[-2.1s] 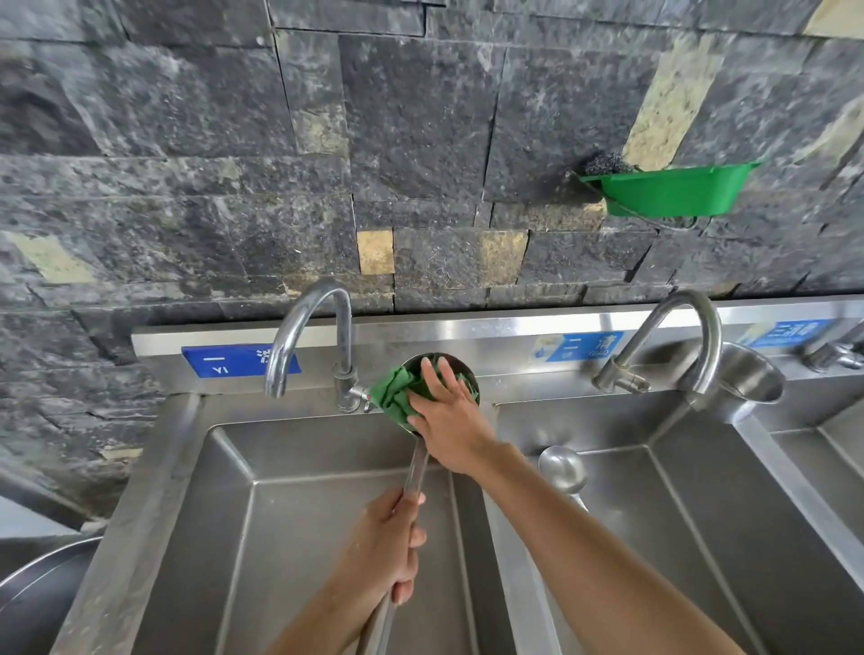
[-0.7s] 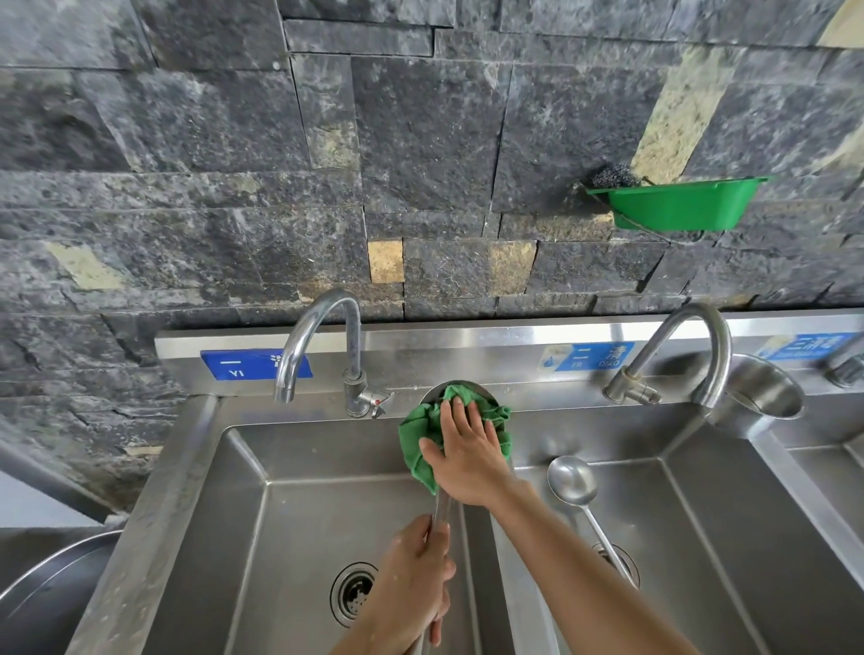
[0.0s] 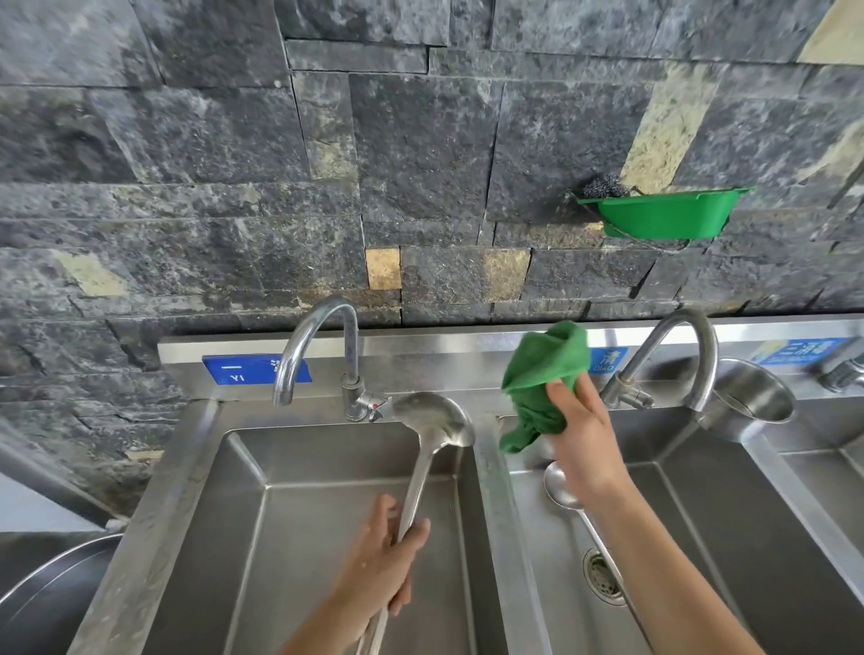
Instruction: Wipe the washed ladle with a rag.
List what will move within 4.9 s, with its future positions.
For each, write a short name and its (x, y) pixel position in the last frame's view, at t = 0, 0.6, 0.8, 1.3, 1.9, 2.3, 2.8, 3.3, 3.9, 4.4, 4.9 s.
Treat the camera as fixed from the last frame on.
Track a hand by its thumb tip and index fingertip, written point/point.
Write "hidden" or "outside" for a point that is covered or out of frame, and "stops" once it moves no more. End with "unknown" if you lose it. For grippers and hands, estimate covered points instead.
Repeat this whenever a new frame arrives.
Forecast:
green rag: (543, 378) (462, 401) (451, 421) (477, 397) (471, 349) (434, 371) (458, 350) (447, 336) (435, 364) (450, 418) outside
steel ladle with dark wooden handle: (401, 540) (430, 544) (426, 548) (421, 507) (422, 495) (433, 504) (463, 466) (477, 403) (472, 388) (461, 391) (451, 384)
left hand: (425, 523)/(408, 521) (452, 522)/(447, 543) (450, 533)/(444, 547) (445, 477)/(432, 503) (448, 463)/(438, 490) (457, 413)/(459, 432) (477, 434)/(483, 456) (486, 391)/(491, 429) (485, 401)/(492, 428) (400, 238)/(427, 259) (355, 237)/(374, 242)
right hand: (541, 392)/(534, 364) (462, 377)/(452, 379) (441, 394)/(434, 392) (478, 395)/(475, 362) (458, 319)/(460, 346) (445, 343)/(432, 352) (471, 313)/(460, 324) (455, 295)/(452, 311) (442, 324)/(436, 343) (441, 378)/(429, 388) outside/(610, 627)

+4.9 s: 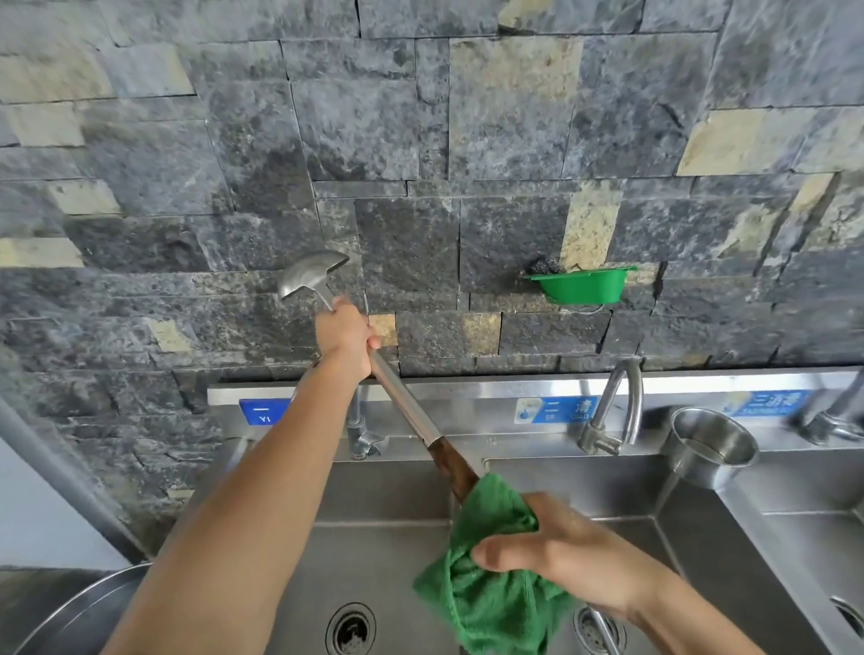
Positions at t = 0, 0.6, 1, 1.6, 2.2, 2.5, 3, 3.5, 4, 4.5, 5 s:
green rag: (493, 574) (479, 385) (487, 503) (576, 562) (653, 614) (610, 625) (550, 629) (545, 634) (550, 642) (577, 587) (532, 549)
steel ladle with dark wooden handle: (412, 409) (502, 433) (454, 424) (576, 517) (658, 638) (626, 641) (558, 642) (549, 649) stops
left hand: (346, 307)/(358, 310) (428, 310)/(443, 324) (398, 316)/(411, 326) (515, 402)/(528, 411) (578, 473)/(605, 507) (586, 550)/(591, 570) (544, 595)/(547, 593) (537, 598)/(538, 597) (539, 601)/(538, 605) (575, 527)/(585, 552) (510, 546)/(504, 546)
right hand: (475, 574)/(471, 546) (486, 357)/(466, 357) (480, 487)/(470, 485) unknown

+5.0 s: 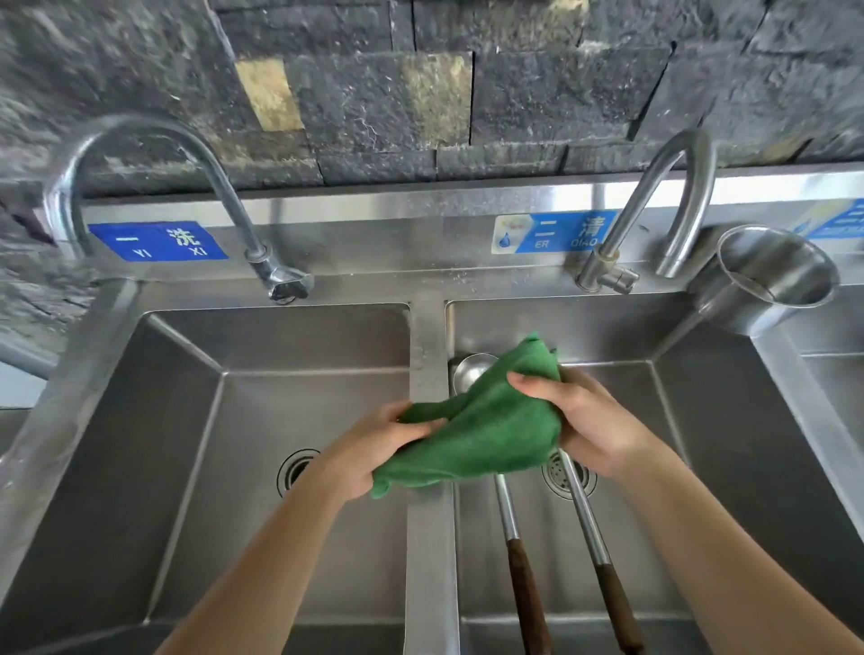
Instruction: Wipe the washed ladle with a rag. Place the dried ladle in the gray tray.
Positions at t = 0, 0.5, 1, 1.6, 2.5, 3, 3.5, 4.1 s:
green rag: (483, 425) (370, 396) (421, 429) (434, 444) stops
steel ladle with light wooden handle: (585, 516) (585, 516) (585, 516) (585, 516) (582, 489) (561, 496) (522, 491) (517, 492)
left hand: (451, 422)/(449, 416) (364, 385)/(411, 381) (355, 422)/(356, 406) (355, 428)/(352, 425) (578, 458)/(573, 459) (545, 450)/(548, 451) (509, 445)/(507, 452) (502, 432)/(501, 441)
right hand: (511, 380)/(501, 375) (342, 375)/(334, 365) (480, 417)/(484, 410) (534, 473)/(540, 461) (583, 523)/(584, 523) (557, 530)/(555, 527) (519, 520)/(516, 518) (497, 507)/(501, 515)

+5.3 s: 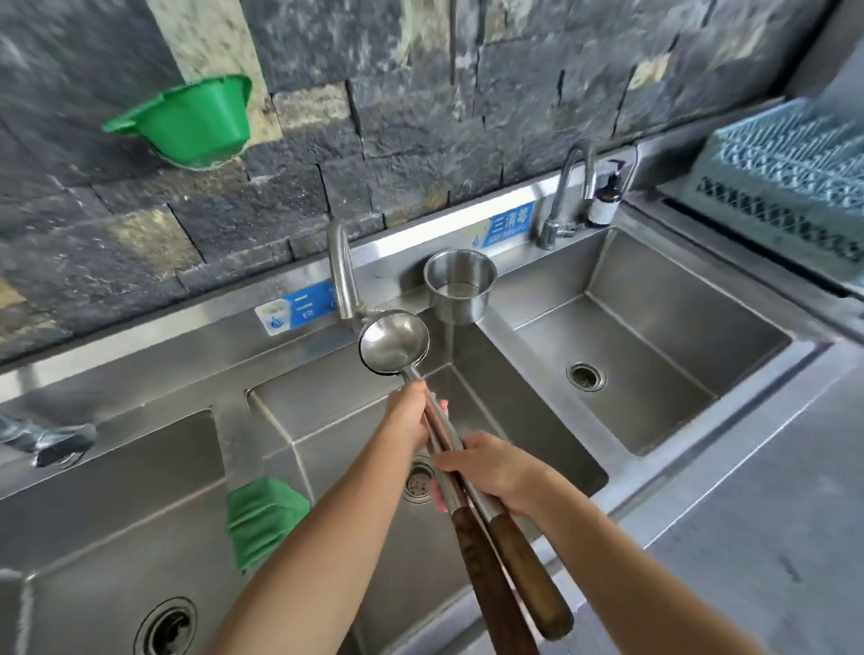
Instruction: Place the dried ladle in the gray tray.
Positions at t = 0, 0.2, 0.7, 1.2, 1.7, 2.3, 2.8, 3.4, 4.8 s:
steel ladle with dark wooden handle: (450, 493) (479, 509) outside hidden hidden hidden hidden hidden hidden
steel ladle with light wooden handle: (470, 473) (502, 497) outside hidden hidden hidden hidden hidden hidden
left hand: (427, 386)/(429, 395) (467, 387)/(468, 397) (783, 498)/(772, 508) unknown
right hand: (439, 466)/(439, 478) (464, 483)/(464, 496) outside unknown

